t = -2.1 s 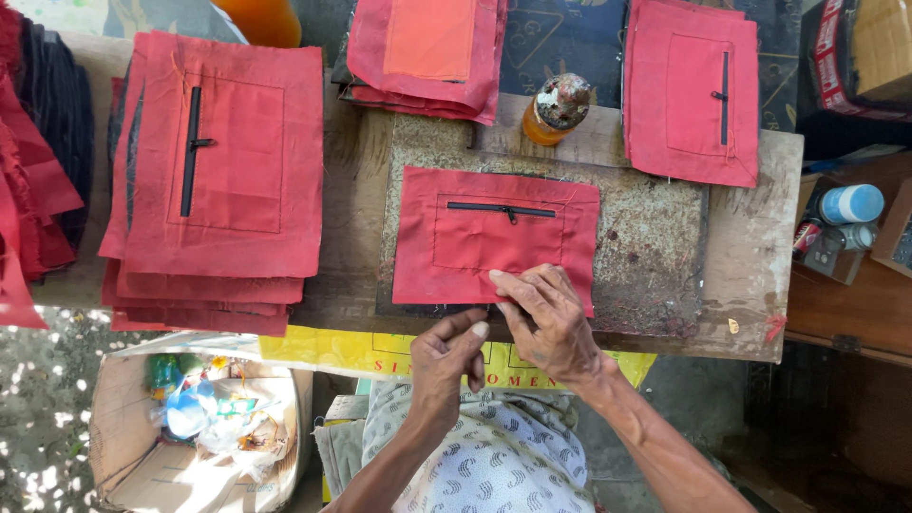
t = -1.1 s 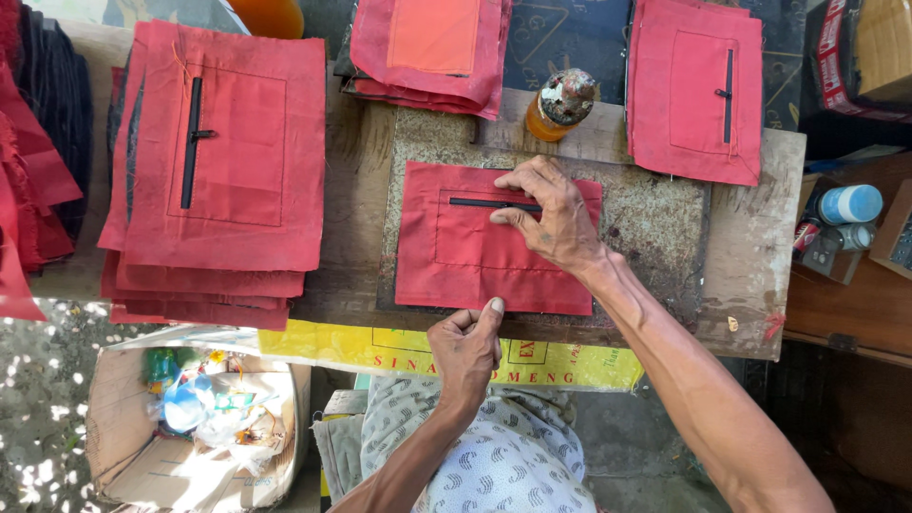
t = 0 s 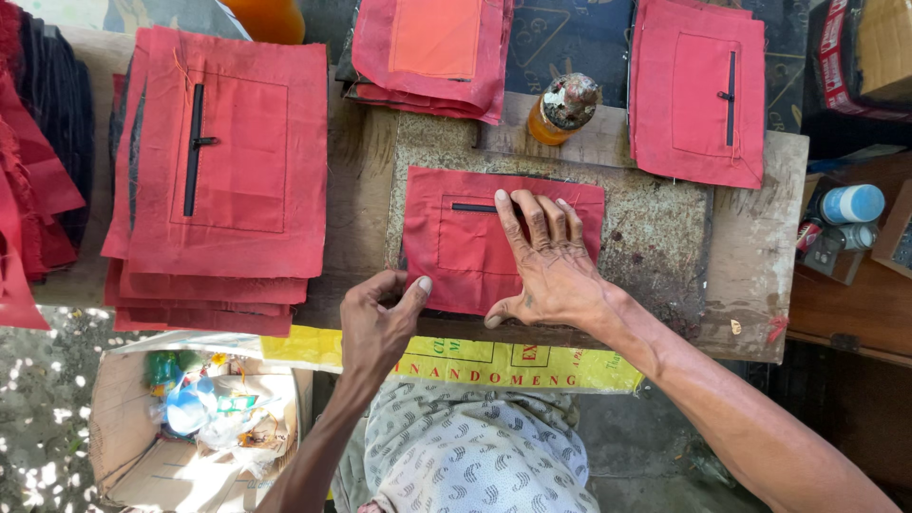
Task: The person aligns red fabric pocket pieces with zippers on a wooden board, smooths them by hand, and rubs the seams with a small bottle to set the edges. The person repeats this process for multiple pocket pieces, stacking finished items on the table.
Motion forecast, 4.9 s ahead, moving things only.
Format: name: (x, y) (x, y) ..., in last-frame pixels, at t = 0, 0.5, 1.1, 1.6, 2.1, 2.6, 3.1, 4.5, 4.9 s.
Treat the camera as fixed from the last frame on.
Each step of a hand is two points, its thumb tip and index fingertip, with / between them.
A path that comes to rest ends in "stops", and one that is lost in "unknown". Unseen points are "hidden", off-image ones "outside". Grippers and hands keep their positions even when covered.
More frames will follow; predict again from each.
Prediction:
left hand: (426, 281)/(422, 287) (436, 273)/(431, 272) (452, 272)/(440, 295) (442, 273)/(423, 300) (428, 283)/(422, 299) (428, 280)/(424, 302) (417, 294)/(414, 319) (434, 261)/(441, 220) (469, 271)/(467, 222)
right hand: (484, 326)/(507, 196) (480, 231)/(479, 187) (485, 232)/(479, 194) (466, 239)/(461, 202) (443, 250)/(437, 200) (435, 260)/(424, 207) (421, 273)/(419, 207) (428, 315)/(424, 274) (423, 369)/(406, 344)

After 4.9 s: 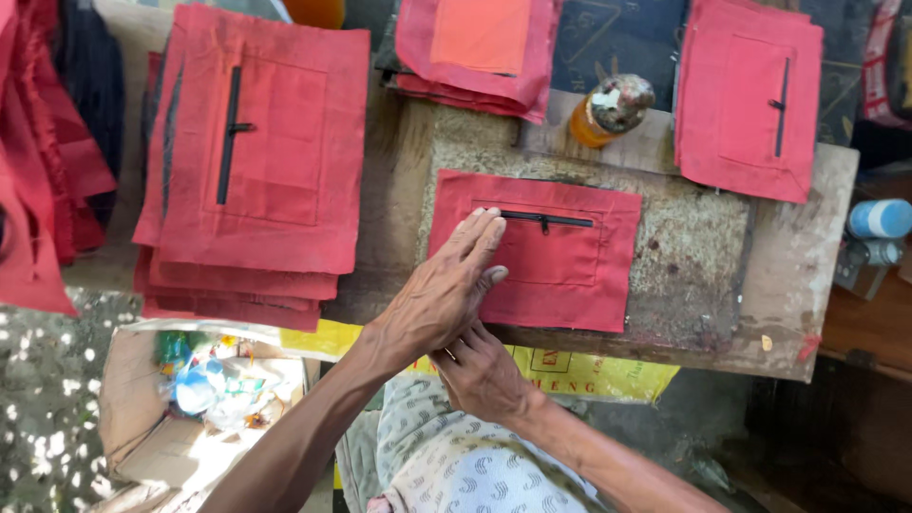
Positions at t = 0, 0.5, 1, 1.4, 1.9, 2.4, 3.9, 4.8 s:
red fabric pocket piece with black zipper: (532, 251) (518, 237) stops
left hand: (496, 276)/(496, 225) (513, 228)/(511, 200) (538, 244)/(547, 202) (534, 253)/(554, 211) (532, 255)/(554, 213) (543, 308)/(557, 218) (577, 276)/(586, 228) (586, 311)/(597, 226)
right hand: (441, 370)/(426, 345) (629, 293)/(645, 259) (623, 283)/(647, 241) (579, 287)/(626, 220) (603, 314)/(643, 252) (599, 312)/(644, 252) stops

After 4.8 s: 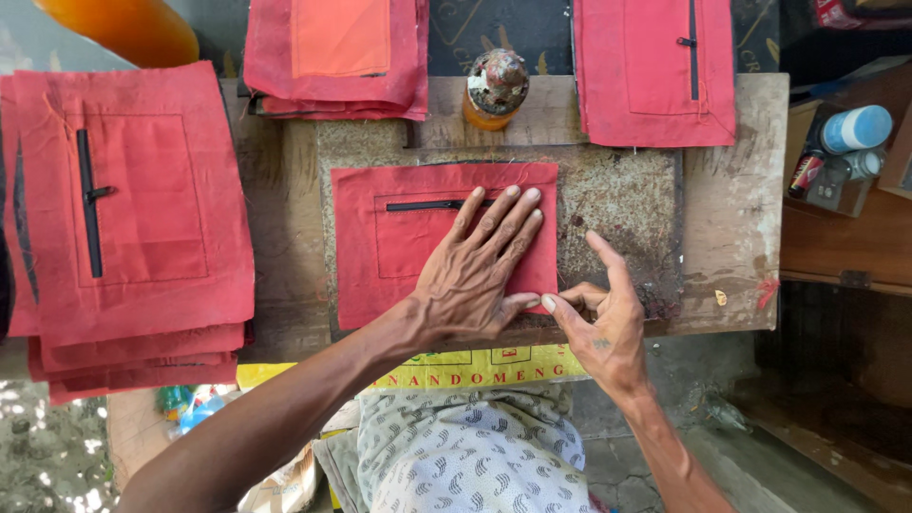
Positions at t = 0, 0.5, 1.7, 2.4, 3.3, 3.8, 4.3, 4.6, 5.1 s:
small bottle of amber liquid with crusted top: (494, 90) (494, 90) (494, 90) (532, 191) (551, 270) (489, 260) (424, 261) (379, 300) (346, 346)
left hand: (536, 305)/(535, 209) (539, 314)/(540, 201) (448, 313)/(514, 215) (540, 213)/(542, 158) (557, 278)/(566, 242) (506, 275)/(494, 229) (454, 267)/(433, 221) (410, 322)/(397, 271) (379, 350)/(354, 315)
right hand: (549, 298)/(592, 234) (555, 294)/(592, 226) (544, 314)/(572, 189) (543, 310)/(565, 193) (582, 253)/(570, 189) (549, 306)/(552, 212) (548, 314)/(552, 219) (549, 307)/(562, 200) (425, 259)/(427, 196)

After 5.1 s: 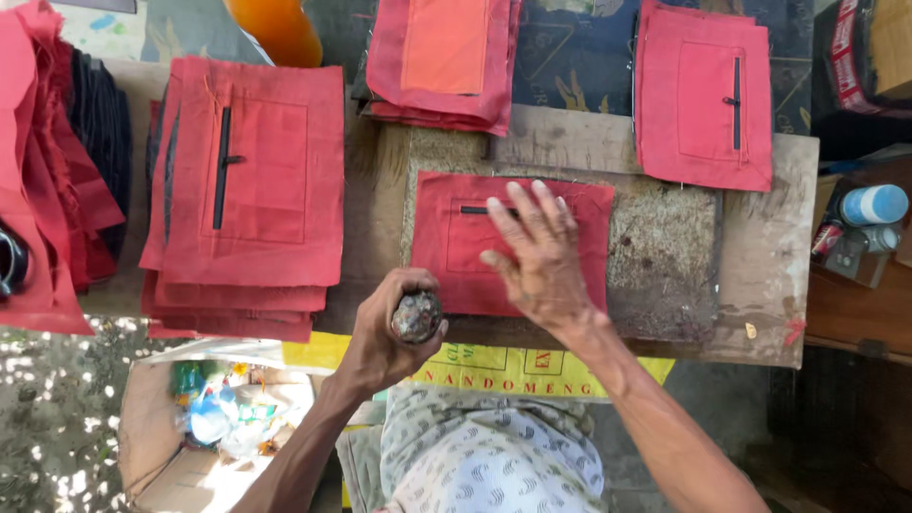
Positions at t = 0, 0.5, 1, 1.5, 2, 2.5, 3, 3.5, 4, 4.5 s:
small bottle of amber liquid with crusted top: (416, 316) (433, 332) (421, 305) (424, 180) (428, 182) (406, 180) (422, 183) (408, 221) (548, 179) (598, 178)
left hand: (441, 325)/(428, 289) (462, 330)/(446, 289) (450, 305)/(428, 268) (451, 190)/(426, 155) (452, 200)/(441, 157) (442, 197)/(426, 151) (450, 195)/(429, 152) (441, 228)/(416, 195) (557, 188)/(561, 144) (597, 198)/(610, 159)
right hand: (483, 255)/(493, 202) (475, 261)/(474, 206) (472, 259)/(471, 204) (476, 261)/(475, 205) (491, 261)/(502, 208) (490, 258)/(501, 213) (492, 257)/(502, 209) (493, 257)/(500, 211) (493, 263)/(504, 231) (497, 260)/(506, 237)

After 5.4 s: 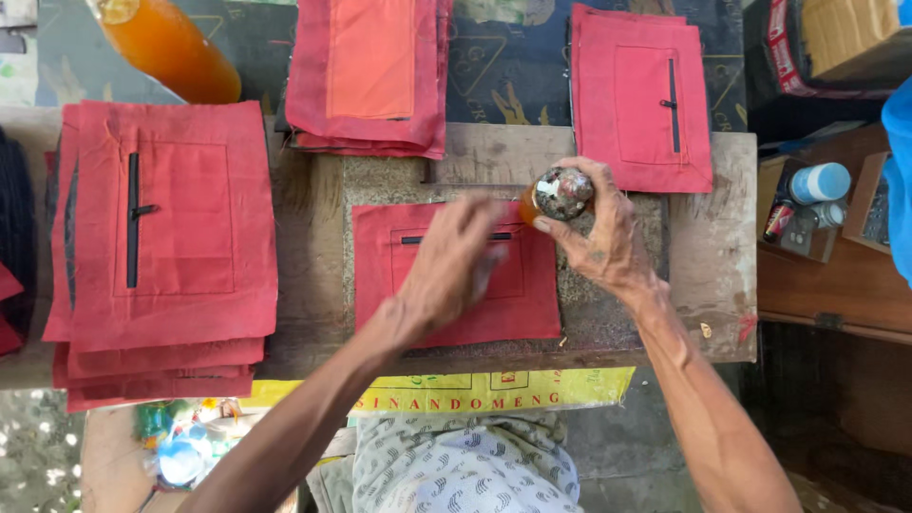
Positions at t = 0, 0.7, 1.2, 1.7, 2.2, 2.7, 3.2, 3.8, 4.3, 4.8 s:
red fabric pocket piece with black zipper: (456, 274) (456, 274) (456, 274) (456, 274) (456, 274) (456, 274) (456, 274) (456, 274) (456, 274) (447, 300)
small bottle of amber liquid with crusted top: (557, 197) (565, 254) (559, 215) (573, 283) (523, 338) (566, 227) (453, 205) (342, 224) (474, 127) (479, 167)
left hand: (498, 256)/(506, 202) (503, 283)/(504, 243) (507, 282)/(506, 242) (506, 272)/(503, 232) (491, 274)/(503, 226) (501, 312)/(510, 278) (493, 312)/(511, 277) (493, 309)/(498, 295) (488, 307)/(502, 273) (448, 287)/(437, 223)
right hand: (532, 223)/(564, 167) (544, 263)/(583, 213) (538, 227)/(579, 175) (556, 298)/(595, 253) (507, 356)/(536, 300) (543, 240)/(584, 194) (440, 227)/(465, 171) (350, 260)/(338, 195) (453, 157)/(512, 75) (465, 203)/(520, 87)

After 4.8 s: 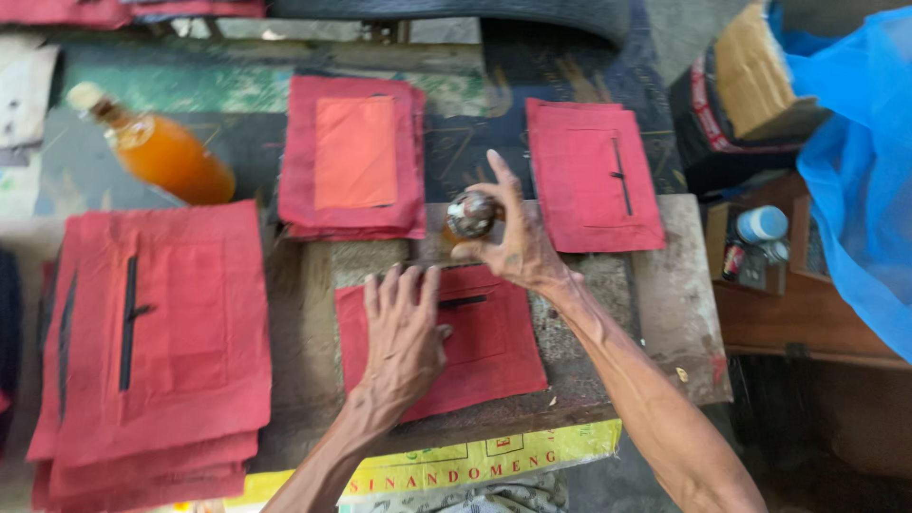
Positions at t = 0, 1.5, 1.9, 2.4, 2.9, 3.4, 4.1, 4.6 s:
red fabric pocket piece with black zipper: (440, 342) (625, 182) stops
small bottle of amber liquid with crusted top: (469, 218) (483, 206) stops
red zippered pocket piece with orange back: (355, 152) (370, 113) (363, 111) (365, 100) (285, 176) (357, 345) outside outside
black panel with white stitched lines: hidden (401, 181) (401, 181) (410, 235) (419, 288) (427, 340) (450, 330) (452, 325)
left hand: (440, 329)/(430, 269) (375, 155)/(377, 150) (376, 170)/(376, 164) (367, 137)/(371, 134) (361, 300)/(363, 322) (342, 353)/(336, 350) outside outside
right hand: (455, 251)/(501, 151) (500, 281)/(508, 237) (420, 224)/(446, 172) (425, 214)/(430, 151) (435, 242)/(431, 196) (495, 352)/(523, 288) (514, 299)/(504, 230) (522, 298)/(526, 230)

